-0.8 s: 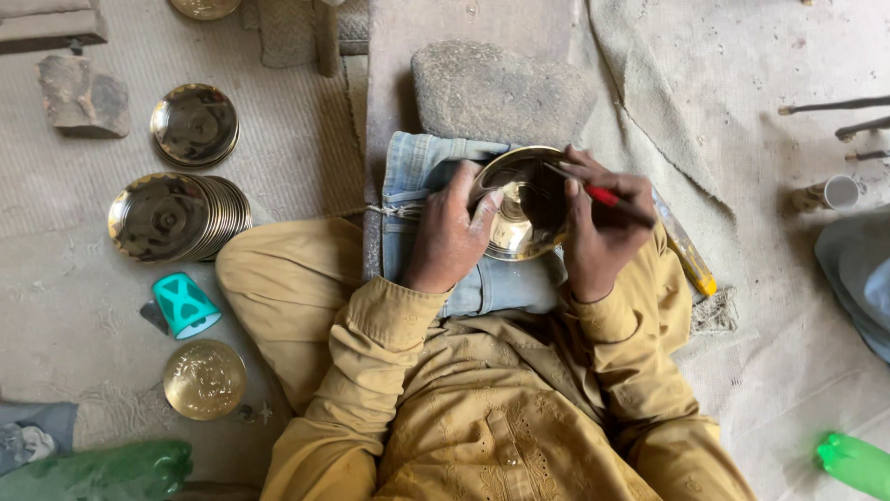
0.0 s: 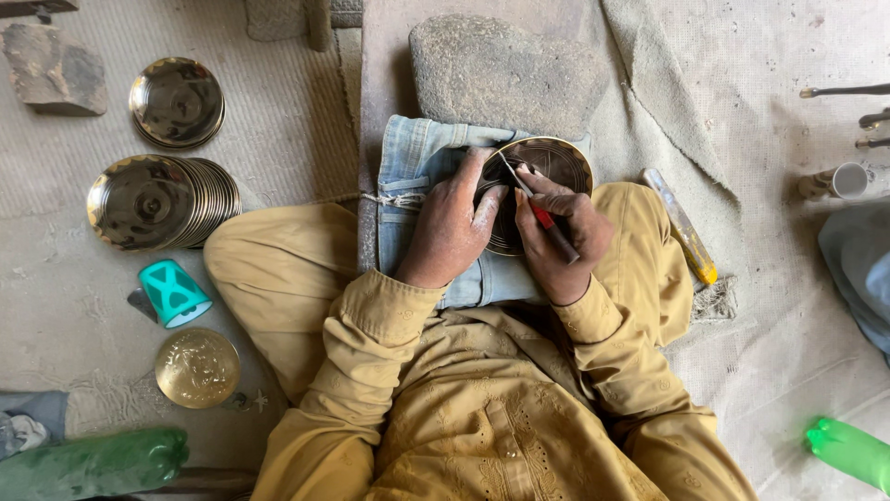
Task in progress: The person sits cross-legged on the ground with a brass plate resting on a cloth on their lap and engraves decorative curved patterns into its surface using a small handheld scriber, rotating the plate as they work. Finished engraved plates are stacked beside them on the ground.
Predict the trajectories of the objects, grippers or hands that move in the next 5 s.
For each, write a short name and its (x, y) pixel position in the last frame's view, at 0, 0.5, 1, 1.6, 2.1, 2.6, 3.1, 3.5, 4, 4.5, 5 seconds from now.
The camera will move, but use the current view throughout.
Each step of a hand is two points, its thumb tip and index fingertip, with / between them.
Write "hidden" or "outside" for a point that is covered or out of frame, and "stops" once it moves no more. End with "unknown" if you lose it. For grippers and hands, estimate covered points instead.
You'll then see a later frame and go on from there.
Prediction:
red-handled scriber: (542, 216) (545, 212) (543, 215) (599, 241) (605, 204) (548, 209) (551, 214) (543, 216) (561, 212) stops
right hand: (522, 194)/(542, 204) (522, 192)/(542, 201) (521, 198)/(541, 207) (579, 211)/(588, 226) (576, 177)/(596, 181) (527, 184)/(544, 192) (529, 189)/(548, 200) (519, 195)/(538, 204) (529, 189)/(544, 191) (535, 188)/(546, 185) (529, 191)/(549, 182)

